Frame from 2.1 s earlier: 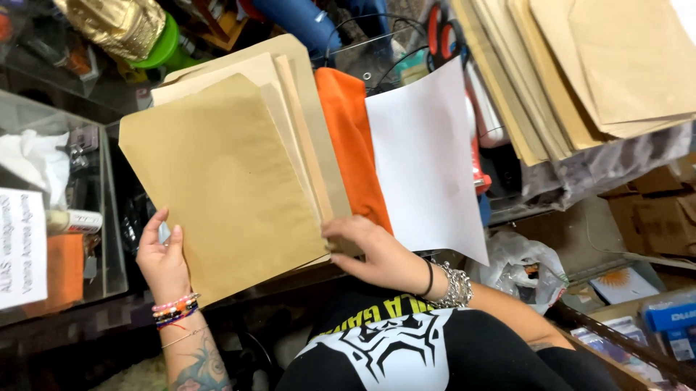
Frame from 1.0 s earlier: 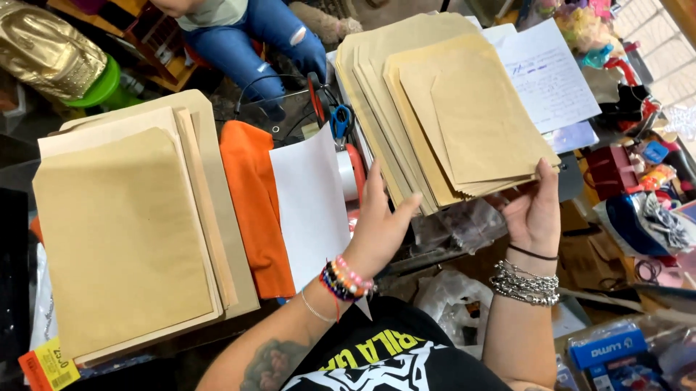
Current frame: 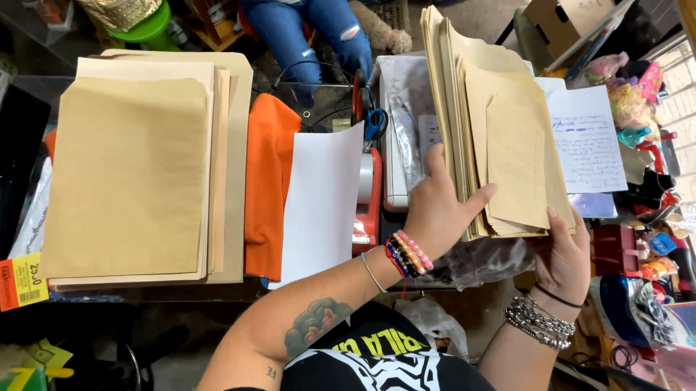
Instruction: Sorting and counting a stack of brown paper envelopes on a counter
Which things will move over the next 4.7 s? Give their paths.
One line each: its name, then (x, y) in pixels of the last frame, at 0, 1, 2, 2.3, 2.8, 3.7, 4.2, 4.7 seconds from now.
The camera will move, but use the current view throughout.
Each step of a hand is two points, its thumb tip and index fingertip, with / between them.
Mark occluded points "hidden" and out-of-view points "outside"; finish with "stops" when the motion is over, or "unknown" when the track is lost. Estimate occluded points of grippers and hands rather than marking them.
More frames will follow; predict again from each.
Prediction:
stack of assorted brown envelopes: (495, 136) (487, 155) (71, 123) (111, 82) (112, 239) (134, 163) (106, 177) (118, 181)
smallest brown envelope: (517, 163) (526, 216) (102, 173) (134, 173) (132, 190) (128, 231) (103, 225) (115, 218)
bundle of small brown envelopes: (506, 152) (514, 181) (107, 151) (138, 149) (140, 166) (146, 206) (118, 197) (126, 198)
left hand: (489, 186)/(440, 147) (419, 293)/(381, 196) (54, 229)/(12, 171) (79, 199)/(25, 157) (30, 209)/outside (95, 242)/(82, 208) (57, 220)/(27, 172) (69, 219)/(44, 172)
right hand: (553, 207)/(563, 198) (571, 308)/(564, 263) (64, 223)/(131, 184) (151, 211)/(195, 184) (131, 228)/(204, 176) (151, 226)/(196, 172) (130, 207)/(181, 166) (136, 207)/(193, 168)

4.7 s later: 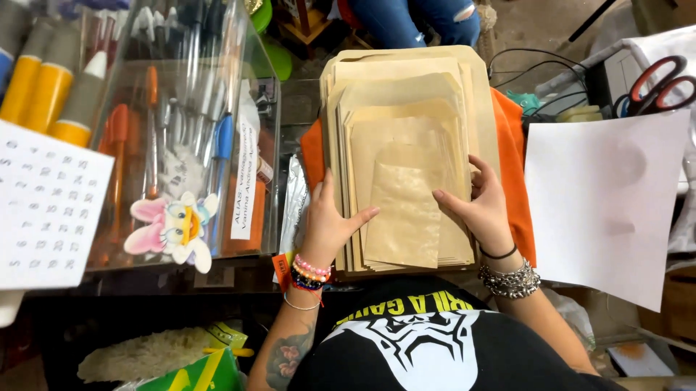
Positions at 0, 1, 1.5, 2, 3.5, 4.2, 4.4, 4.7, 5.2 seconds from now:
stack of assorted brown envelopes: (402, 174) (403, 156) (407, 162) stops
smallest brown envelope: (402, 209) (414, 175) (418, 187) stops
bundle of small brown envelopes: (402, 190) (405, 171) (408, 181) stops
right hand: (432, 197)/(469, 158) (433, 266)/(474, 199) (432, 269)/(463, 203) (424, 273)/(451, 208) (436, 265)/(462, 209) (440, 263)/(448, 210) (440, 254)/(450, 208) (442, 252)/(442, 213) (443, 257)/(457, 201)

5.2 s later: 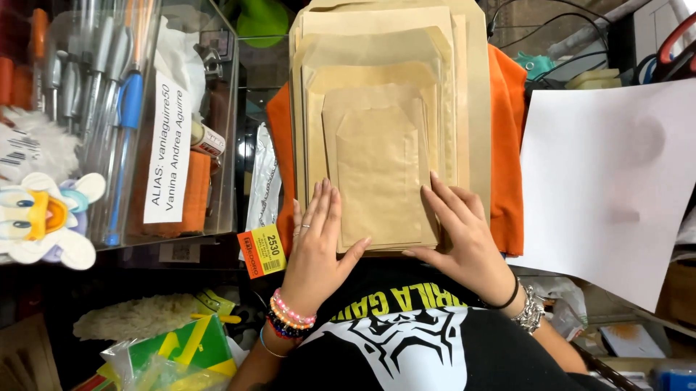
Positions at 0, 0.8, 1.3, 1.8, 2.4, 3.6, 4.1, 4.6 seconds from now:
smallest brown envelope: (378, 174) (378, 174) (413, 175) (380, 168) (360, 169) (544, 187) (491, 190) (536, 207)
bundle of small brown envelopes: (377, 166) (381, 165) (410, 166) (377, 157) (362, 162) stops
left hand: (373, 241)/(339, 190) (375, 253)/(343, 188) (392, 250)/(371, 191) (335, 212)/(319, 177) (326, 218)/(316, 171) unknown
right hand: (407, 248)/(425, 188) (429, 218)/(451, 166) (450, 190)/(449, 176) (419, 192)/(443, 151) (373, 234)/(383, 187) (518, 233)/(521, 229) (504, 247)/(502, 219) (540, 265)/(533, 245)

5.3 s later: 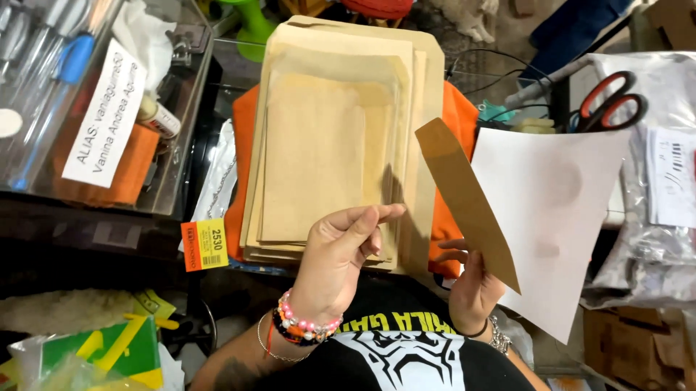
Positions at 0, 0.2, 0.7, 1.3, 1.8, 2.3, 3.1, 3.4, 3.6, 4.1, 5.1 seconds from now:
smallest brown envelope: (468, 204) (460, 196) (425, 185) stops
left hand: (374, 215)/(393, 215) (366, 216)/(378, 225) (322, 242)/(364, 235) (251, 312)/(317, 285) (212, 355)/(277, 330) (202, 362)/(266, 334) (217, 364)/(284, 335) (228, 334)/(310, 315) (255, 337)/(339, 315) (325, 348)/(406, 329) (447, 328)/(511, 347)
right hand: (479, 252)/(473, 234) (466, 249)/(457, 235) (425, 249)/(419, 224) (323, 290)/(296, 279) (272, 317)/(247, 314) (258, 326)/(235, 325) (274, 326)/(257, 321) (310, 316)/(309, 292) (350, 316)/(345, 292) (419, 327)/(419, 306) (525, 350)/(508, 331)

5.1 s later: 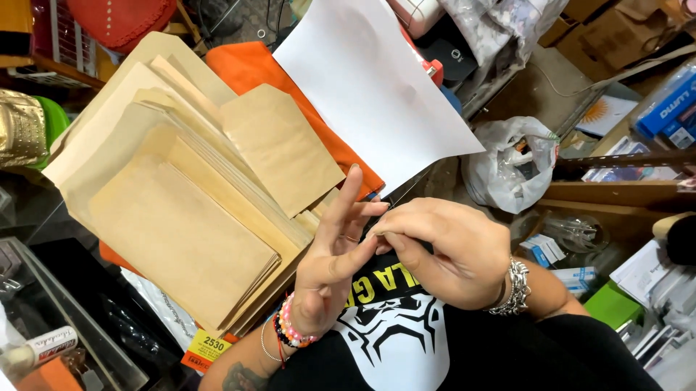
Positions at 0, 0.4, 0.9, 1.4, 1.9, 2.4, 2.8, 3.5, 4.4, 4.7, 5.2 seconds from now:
smallest brown envelope: (281, 150) (281, 150) (281, 150) (281, 150) (281, 150) (240, 153) (183, 250) (228, 209) (281, 168) hidden hidden
bundle of small brown envelopes: (179, 239) (179, 239) (179, 239) (179, 239) (179, 239) (179, 239) (179, 239) (232, 204) (293, 190) (308, 191) (296, 204)
left hand: (309, 297)/(372, 251) (321, 273)/(369, 230) unknown
right hand: (392, 236)/(375, 231) (418, 217)/(402, 214) (610, 138)/(610, 145) (673, 135)/outside (346, 196)/(349, 163) (304, 206)/(278, 189) (239, 267)/(226, 238) (234, 209)/(248, 201) (325, 187)/(309, 172) (336, 198)/(325, 187) (327, 201)/(316, 193)

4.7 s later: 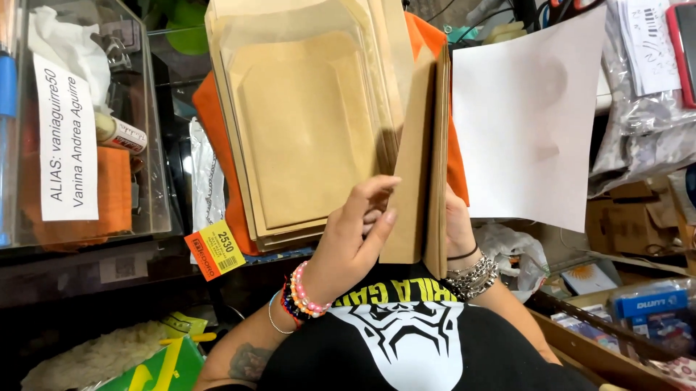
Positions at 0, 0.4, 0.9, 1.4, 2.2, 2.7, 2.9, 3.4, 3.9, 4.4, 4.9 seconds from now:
smallest brown envelope: hidden hidden hidden hidden (448, 143) (452, 138) (450, 144) (449, 143) (448, 146) (442, 157) (467, 161)
bundle of small brown envelopes: (426, 163) (422, 164) (423, 162) (429, 158) (422, 156) (423, 152) (422, 153) (422, 148) (424, 146) (425, 146) (471, 138)
left hand: (395, 213)/(400, 185) (435, 266)/(418, 198) (414, 244)/(416, 211) (383, 235)/(408, 209) (411, 256)/(396, 232) (401, 243)/(398, 226) (409, 247)/(398, 226) (411, 244)/(399, 220) (413, 242)/(405, 210) (397, 229)/(399, 195) (392, 195)/(383, 163)
right hand: (426, 186)/(422, 172) (429, 181)/(422, 170) (429, 187)/(424, 172) (430, 189)/(426, 170) (436, 182)/(424, 164) (438, 179)/(428, 167) (437, 177)/(427, 165) (437, 173)/(426, 163) (438, 172)/(425, 158) (440, 170)/(431, 154) (460, 183)/(509, 150)

